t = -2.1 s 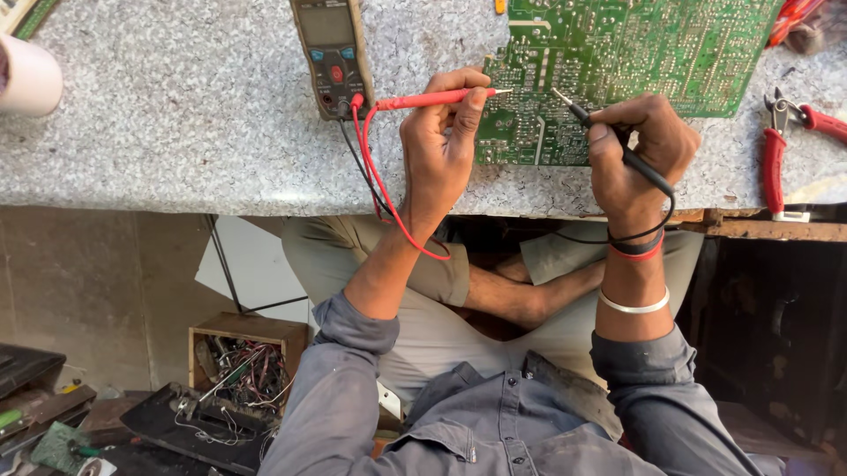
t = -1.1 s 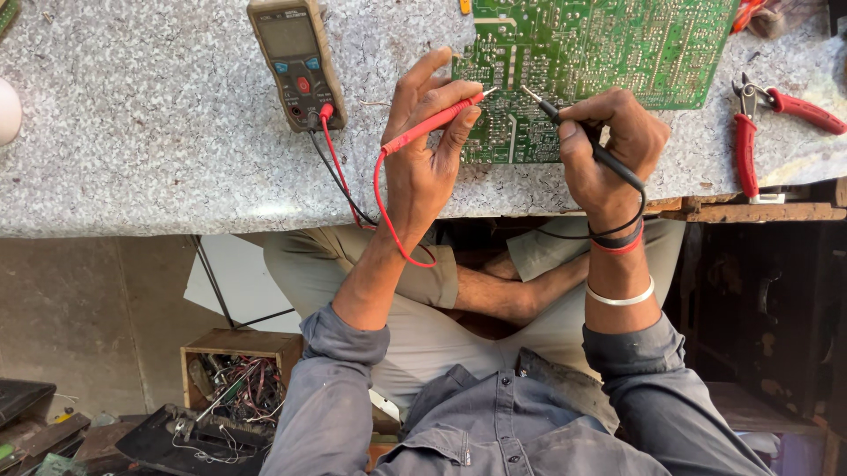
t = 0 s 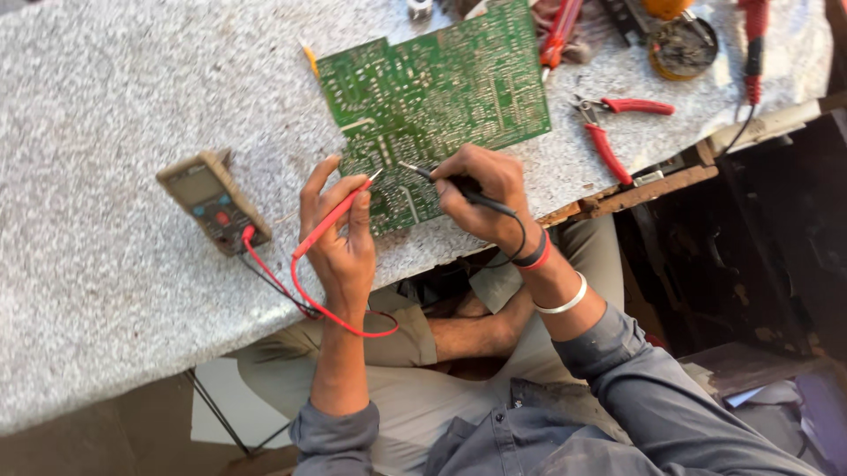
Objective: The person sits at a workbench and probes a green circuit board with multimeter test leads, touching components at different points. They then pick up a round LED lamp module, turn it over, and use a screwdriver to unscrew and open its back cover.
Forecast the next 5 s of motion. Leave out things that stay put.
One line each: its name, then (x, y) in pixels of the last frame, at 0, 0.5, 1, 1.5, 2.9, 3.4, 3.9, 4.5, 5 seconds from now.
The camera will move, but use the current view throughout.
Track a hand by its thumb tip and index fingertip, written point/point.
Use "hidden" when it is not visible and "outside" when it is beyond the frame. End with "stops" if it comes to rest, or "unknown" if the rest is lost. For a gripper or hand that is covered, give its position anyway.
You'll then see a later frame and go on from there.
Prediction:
red multimeter test probe: (332, 218) (335, 213) (331, 218) (327, 205) (342, 218) (368, 232) stops
black multimeter test probe: (462, 193) (463, 189) (461, 191) (457, 181) (421, 191) (408, 219) (401, 233) stops
left hand: (368, 189)/(364, 176) (367, 190)/(363, 175) (365, 191)/(361, 177) (361, 180)/(358, 168) (375, 183)/(367, 171) (393, 189)/(384, 164) (373, 191)/(362, 169) stops
right hand: (444, 180)/(445, 175) (444, 180)/(444, 174) (442, 181)/(441, 175) (439, 174)/(437, 167) (413, 200)/(392, 164) (413, 200)/(398, 184) (477, 158)/(462, 151) (478, 158)/(469, 152) (479, 154)/(470, 149)

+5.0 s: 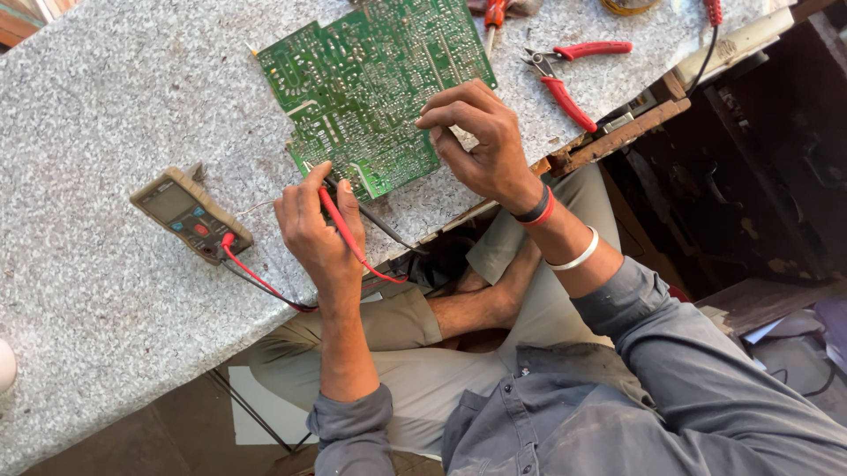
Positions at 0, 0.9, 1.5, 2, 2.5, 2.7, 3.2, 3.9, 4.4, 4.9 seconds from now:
red multimeter test probe: (341, 225) (342, 224) (339, 228) (340, 221) (338, 226) (340, 228) (347, 222) (325, 238) (325, 228) (322, 228)
right hand: (437, 127)/(425, 124) (434, 127)/(423, 126) (427, 136)/(416, 136) (425, 138)/(411, 136) (423, 141)/(409, 140) (425, 144)/(412, 143) (433, 136)/(419, 135) (414, 214)/(373, 199) (405, 215)/(365, 222) (436, 125)/(437, 126)

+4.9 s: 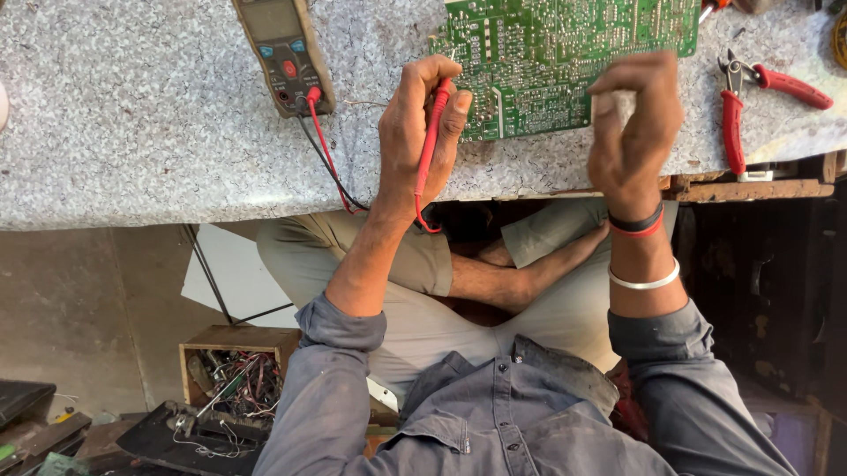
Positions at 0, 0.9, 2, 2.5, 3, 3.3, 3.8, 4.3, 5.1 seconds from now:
red multimeter test probe: (430, 136) (426, 137) (421, 137) (426, 137) (432, 134) (440, 128) (452, 124) (448, 128) (440, 137)
right hand: (603, 87)/(600, 89) (587, 81)/(583, 81) (593, 74)/(579, 71) (594, 79)/(583, 75) (602, 81)/(591, 78) (614, 80)/(597, 70) (634, 78)/(618, 67) (621, 81)/(603, 70) (609, 76)/(601, 74)

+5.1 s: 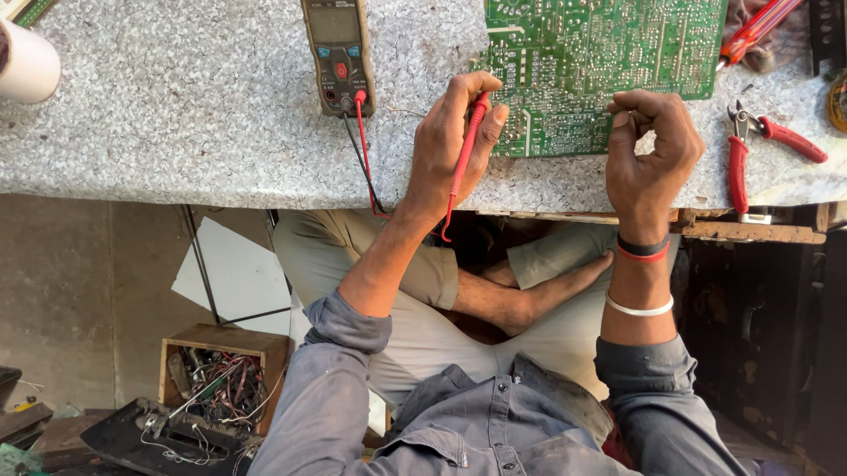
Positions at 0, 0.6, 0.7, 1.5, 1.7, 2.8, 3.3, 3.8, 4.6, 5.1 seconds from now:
right hand: (626, 108)/(619, 105) (619, 111)/(614, 108) (619, 111)/(614, 108) (615, 109)/(610, 104) (592, 121)/(590, 112) (610, 111)/(608, 105) stops

